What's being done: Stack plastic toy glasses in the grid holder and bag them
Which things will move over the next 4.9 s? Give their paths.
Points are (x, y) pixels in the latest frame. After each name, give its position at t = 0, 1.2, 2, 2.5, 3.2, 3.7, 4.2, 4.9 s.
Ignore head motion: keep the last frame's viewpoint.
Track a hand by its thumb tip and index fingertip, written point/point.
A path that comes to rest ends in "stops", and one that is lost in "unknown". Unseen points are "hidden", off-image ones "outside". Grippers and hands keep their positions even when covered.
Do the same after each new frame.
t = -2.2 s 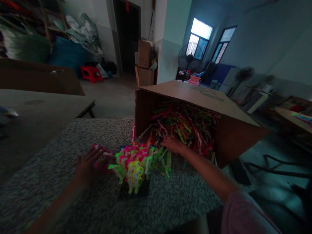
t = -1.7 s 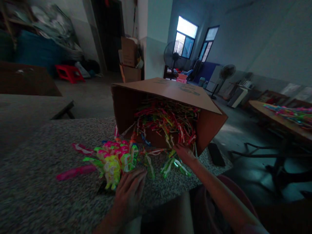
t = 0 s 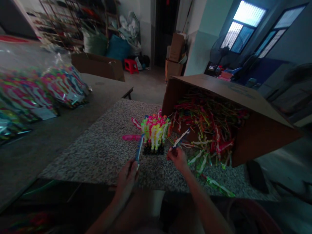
blue toy glasses: (139, 150) (149, 135) stops
blue toy glasses: (180, 139) (164, 135) stops
pink toy glasses: (132, 138) (132, 138) (127, 136) (124, 137) (118, 140) (134, 135) (143, 141) (142, 135)
red-pink toy glasses: hidden hidden hidden (225, 141) (199, 142) (171, 134) (168, 136) (169, 135)
left hand: (140, 164)/(139, 162) (148, 149)/(149, 148) (142, 138)/(142, 137) unknown
right hand: (169, 151)/(170, 151) (160, 148)/(162, 145) (185, 152)/(182, 144) (230, 144)/(228, 144) (190, 153)/(193, 153) (163, 148)/(166, 147) stops

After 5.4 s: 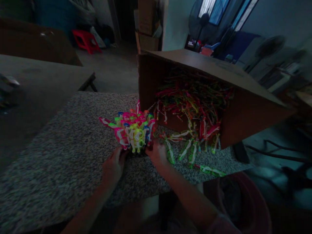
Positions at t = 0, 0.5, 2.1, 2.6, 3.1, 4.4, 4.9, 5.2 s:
green toy glasses: (170, 151) (170, 151) (170, 151) (182, 155) (107, 170) (97, 147) stops
green toy glasses: (211, 170) (211, 170) (211, 170) (219, 172) (175, 164) (153, 154) stops
bunch of pink and orange toy glasses: hidden hidden hidden hidden (208, 130) (208, 130) (208, 130) (204, 122)
left hand: (126, 154)/(124, 150) (125, 157)/(124, 152) (159, 149)/(162, 144) (180, 139)/(180, 139) (76, 208)/(77, 195) (120, 165)/(121, 158) (166, 159)/(172, 155) (177, 145)/(183, 141)
right hand: (148, 149)/(150, 145) (153, 153)/(151, 150) (202, 145)/(199, 142) (208, 174)/(203, 169) (174, 177)/(169, 171) (172, 149)/(172, 148) (206, 128)/(204, 127) (208, 115)/(211, 107)

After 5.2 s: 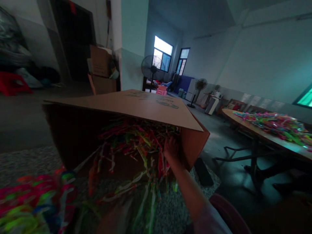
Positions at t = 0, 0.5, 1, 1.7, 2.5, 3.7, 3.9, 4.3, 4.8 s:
bunch of pink and orange toy glasses: (163, 156) (164, 162) (155, 184) (156, 216) stops
blue toy glasses: hidden hidden hidden (162, 176) outside outside outside outside outside
pink toy glasses: hidden hidden hidden (136, 191) (134, 197) (70, 219) outside outside outside
left hand: (126, 209)/(138, 195) (149, 207)/(152, 203) (132, 220)/(136, 203) outside outside outside outside outside outside
right hand: (166, 147)/(167, 137) (161, 146)/(162, 140) (149, 170)/(149, 156) (162, 186)/(162, 178) (144, 176)/(136, 178) outside outside outside outside

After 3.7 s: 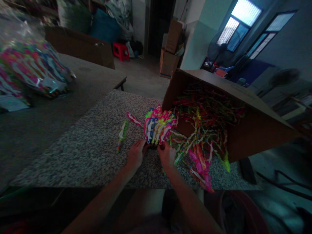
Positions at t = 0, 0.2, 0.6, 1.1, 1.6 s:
green toy glasses: (122, 135) (122, 135) (122, 135) (124, 131) (130, 138)
green toy glasses: hidden hidden hidden (167, 149) (166, 136)
blue toy glasses: (149, 130) (145, 135) stops
pink toy glasses: (166, 133) (162, 136) (158, 134) stops
left hand: (147, 144)/(148, 142) (144, 150)/(145, 147) (143, 150)/(141, 145) (122, 143)/(119, 146) (137, 152)/(135, 149)
right hand: (159, 145)/(160, 145) (157, 149)/(157, 148) (160, 149)/(159, 144) (168, 156)/(172, 156) (159, 151)/(161, 147)

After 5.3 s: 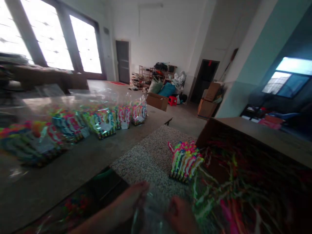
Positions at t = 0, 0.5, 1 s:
black grid holder with colorful toy glasses: (184, 161) (184, 161) (168, 189)
clear plastic bag: (152, 213) (147, 179) (144, 157)
right hand: (164, 201)/(166, 204) (210, 146)/(201, 150) (187, 172)/(177, 174)

